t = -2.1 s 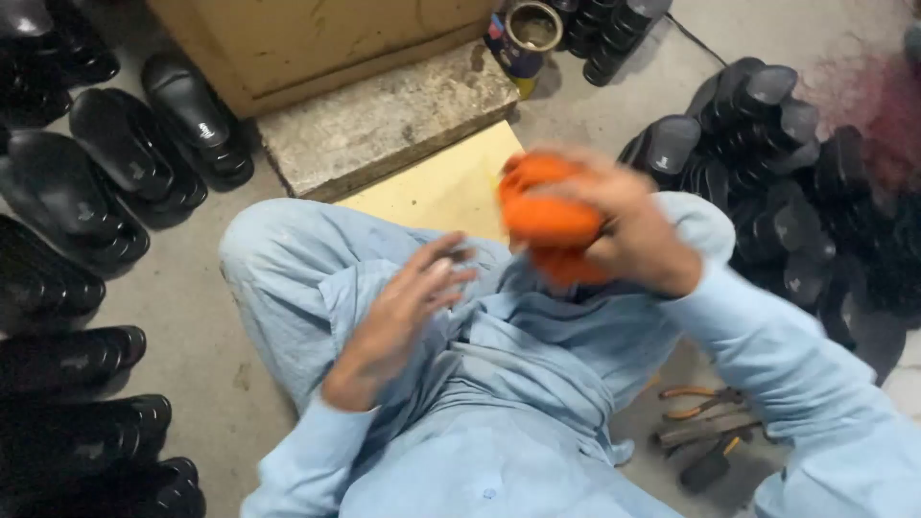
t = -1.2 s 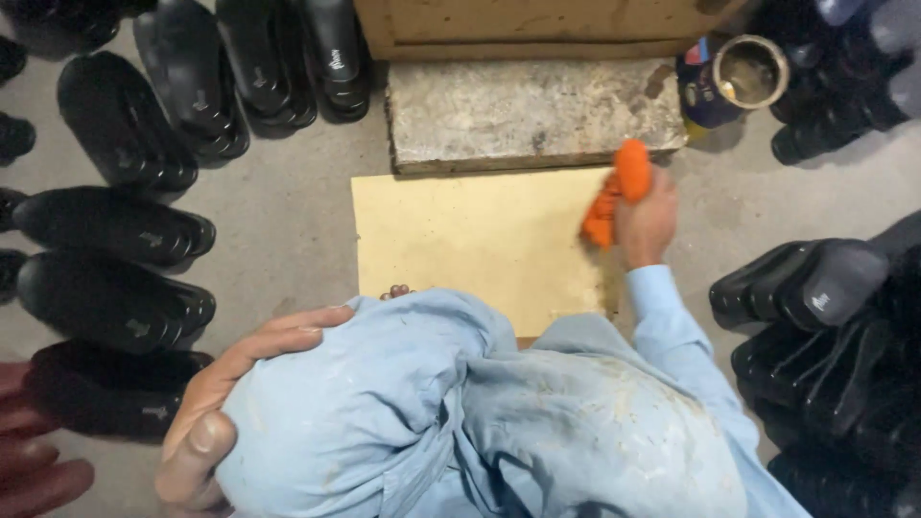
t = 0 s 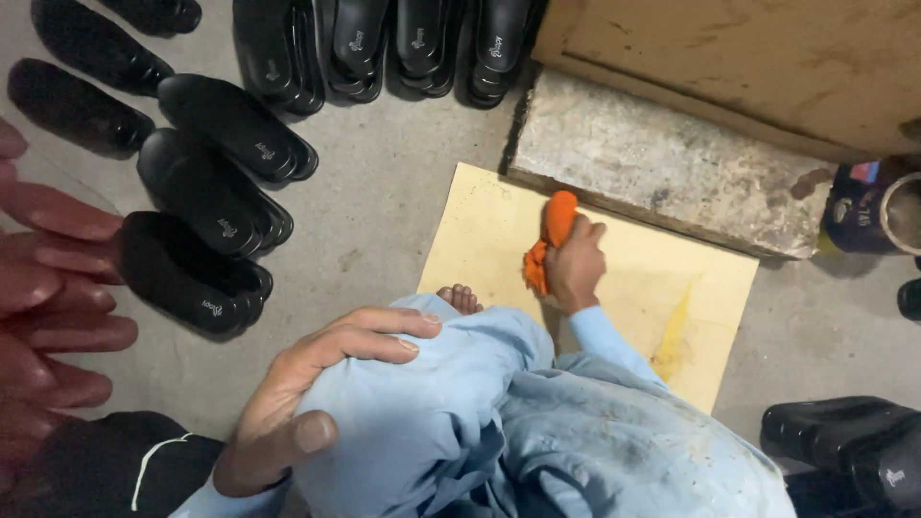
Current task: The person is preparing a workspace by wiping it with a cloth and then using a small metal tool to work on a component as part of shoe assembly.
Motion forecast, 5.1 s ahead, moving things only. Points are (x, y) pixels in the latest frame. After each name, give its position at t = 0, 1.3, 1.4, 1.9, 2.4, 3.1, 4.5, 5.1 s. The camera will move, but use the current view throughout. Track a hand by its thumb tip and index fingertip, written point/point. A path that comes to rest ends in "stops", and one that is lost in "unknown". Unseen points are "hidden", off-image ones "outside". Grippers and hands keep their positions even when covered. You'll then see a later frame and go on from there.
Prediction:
orange cloth: (551, 239) (426, 107) (401, 265) (420, 211) (381, 204) (738, 171) outside outside
left hand: (327, 416)/(415, 360) (279, 397)/(356, 332) (268, 384)/(352, 325) (265, 369)/(345, 316) (258, 392)/(337, 332) (266, 393)/(340, 325) (553, 389)/(547, 369) (540, 356)/(541, 349)
right hand: (555, 245)/(574, 222) (446, 117)/(433, 85) (416, 244)/(394, 226) (440, 210)/(429, 185) (394, 212)/(392, 201) (730, 177)/(763, 157) outside outside

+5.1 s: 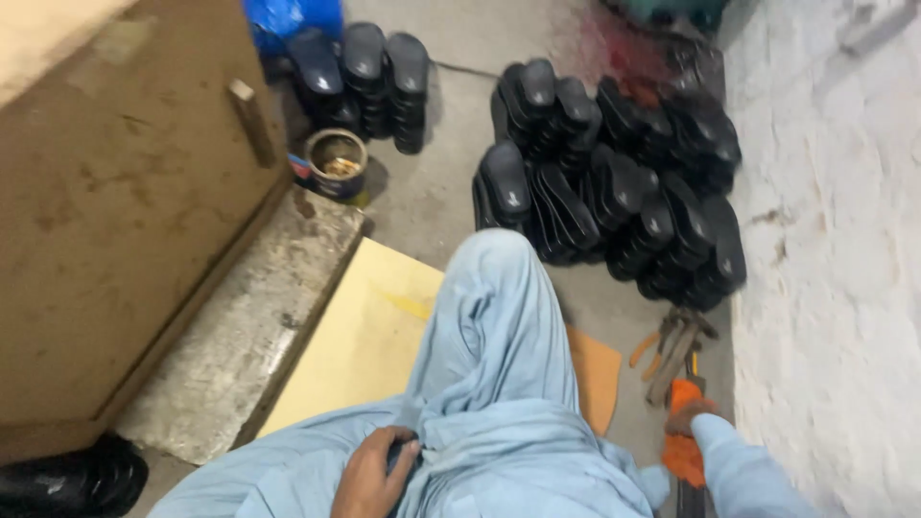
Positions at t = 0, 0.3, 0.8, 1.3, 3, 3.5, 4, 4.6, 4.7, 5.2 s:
orange cloth: (682, 432) (678, 396) hidden hidden hidden hidden hidden hidden hidden hidden
left hand: (415, 446)/(412, 438) (396, 438)/(396, 443) (328, 442)/(342, 431) (230, 379)/(198, 364) (273, 307)/(281, 284) (239, 326)/(245, 292) (321, 304)/(296, 285) (263, 295)/(235, 279) (221, 295)/(230, 276) (305, 297)/(346, 269)
right hand: (670, 425)/(684, 391) (637, 293)/(647, 288) (412, 280)/(439, 307) unknown

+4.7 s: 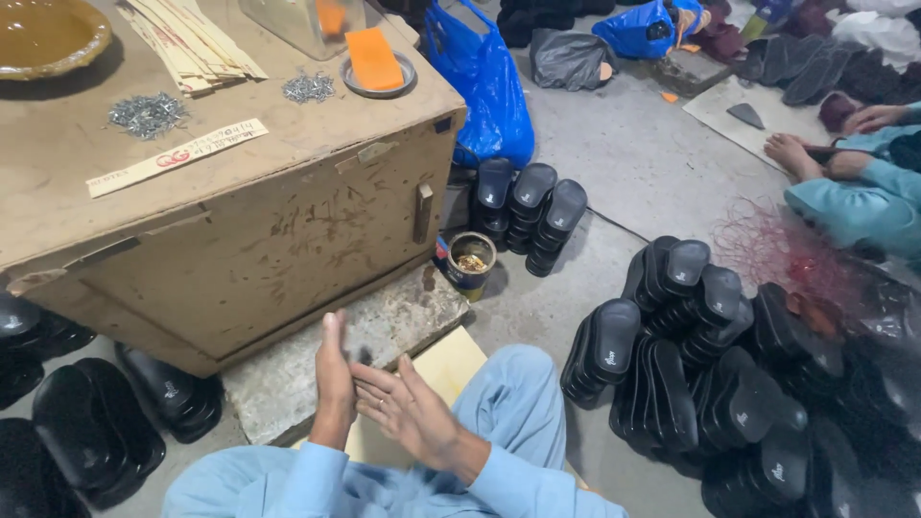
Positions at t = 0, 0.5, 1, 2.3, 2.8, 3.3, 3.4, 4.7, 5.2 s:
left hand: (329, 322)/(344, 311) (380, 354)/(422, 347) (360, 355)/(405, 352) (287, 358)/(335, 333) (367, 380)/(388, 371) (387, 431)/(396, 451) (392, 435)/(399, 458) (321, 358)/(327, 357) (306, 361)/(336, 352)
right hand: (398, 357)/(351, 370) (383, 350)/(385, 384) (358, 357)/(367, 393) (364, 384)/(333, 402) (369, 410)/(364, 421) (392, 448)/(374, 442) (396, 452)/(378, 444) (368, 496)/(349, 404) (370, 464)/(342, 375)

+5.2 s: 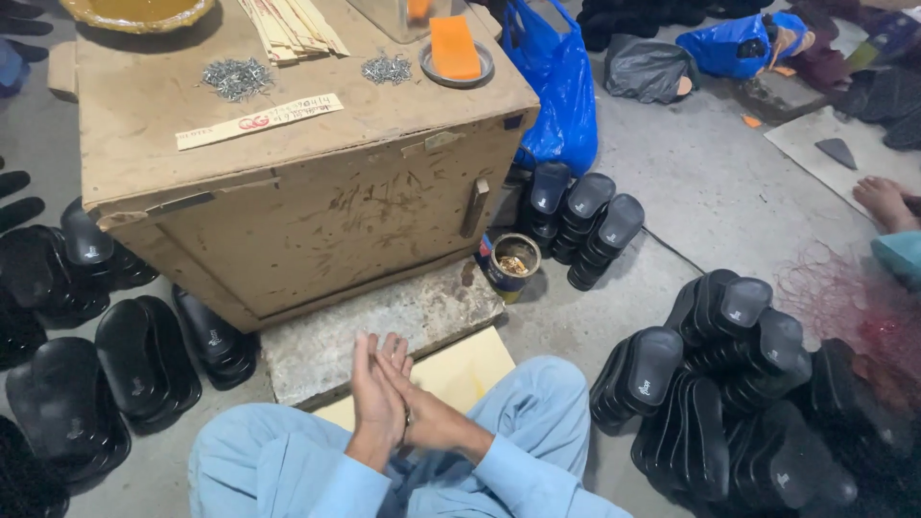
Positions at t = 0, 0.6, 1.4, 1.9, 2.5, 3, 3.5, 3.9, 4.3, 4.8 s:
left hand: (347, 339)/(374, 334) (323, 333)/(345, 323) (388, 339)/(403, 315) (384, 340)/(392, 319) (390, 320)/(389, 289) (365, 328)/(364, 315) (417, 370)/(428, 369) (404, 361)/(453, 350) (389, 352)/(456, 343) (462, 366)/(478, 370)
right hand: (391, 449)/(378, 358) (381, 463)/(365, 372) (418, 312)/(408, 287) (404, 316)/(380, 298) (408, 334)/(401, 318) (386, 350)/(387, 333) (398, 348)/(394, 349) (378, 378)/(378, 332) (406, 351)/(410, 305) (424, 343)/(428, 321)

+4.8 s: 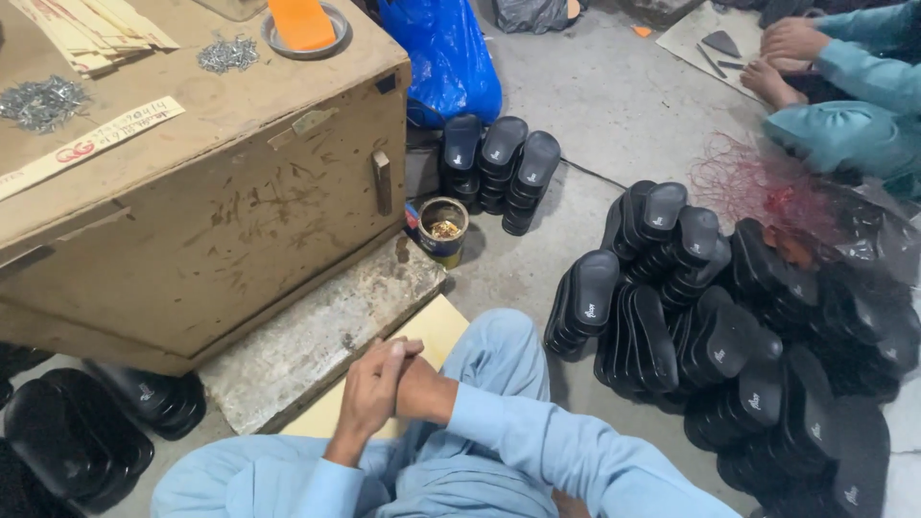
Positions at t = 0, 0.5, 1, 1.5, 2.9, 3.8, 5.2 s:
tapered metal blade: hidden hidden hidden (550, 281) (453, 284) (318, 372) (277, 356)
straight flat metal blade: hidden hidden hidden (554, 254) (481, 212) (369, 326) (294, 334)
left hand: (403, 347)/(424, 345) (393, 344)/(421, 358) (383, 349)/(406, 352) (314, 418)/(330, 418) (371, 367)/(380, 357) (335, 391)/(333, 387) (352, 393)/(358, 399)
right hand: (366, 333)/(368, 309) (371, 444)/(388, 427) (512, 255)/(489, 256) (662, 202)/(655, 212) (471, 239)/(474, 228) (366, 358)/(366, 359) (357, 371)/(351, 358)

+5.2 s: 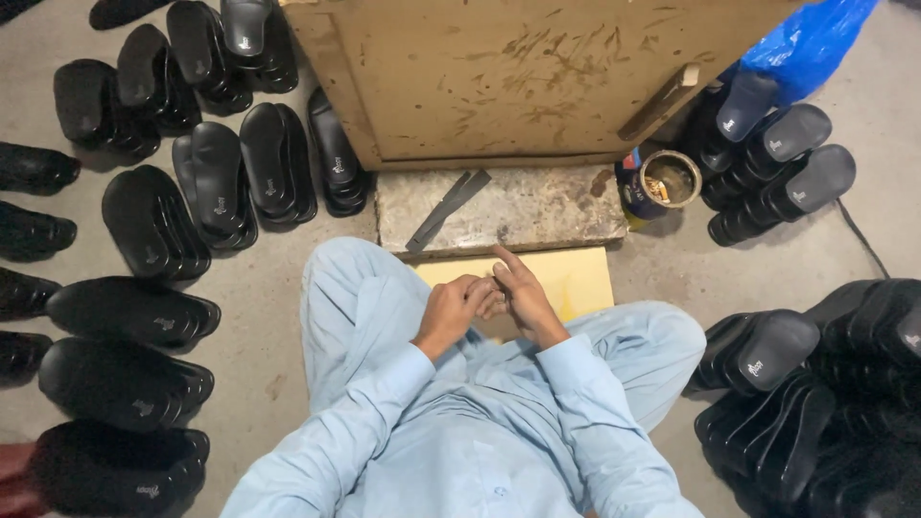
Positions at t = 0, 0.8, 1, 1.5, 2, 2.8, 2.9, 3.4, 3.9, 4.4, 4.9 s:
left hand: (489, 281)/(486, 288) (486, 295)/(491, 294) (480, 283)/(476, 282) (469, 228)/(489, 245) (440, 223)/(443, 227) (457, 209)/(477, 192) (472, 205)/(495, 187) (489, 243)/(500, 219) (471, 227)/(498, 219) (497, 246)/(499, 236) (501, 239)/(503, 237)
right hand: (498, 265)/(496, 249) (499, 274)/(489, 258) (500, 272)/(490, 259) (474, 323)/(466, 296) (460, 305)/(470, 245) (506, 221)/(494, 196) (494, 237)/(484, 210) (509, 206)/(493, 187) (496, 224)/(477, 205) (525, 214)/(491, 203) (513, 229)/(491, 208)

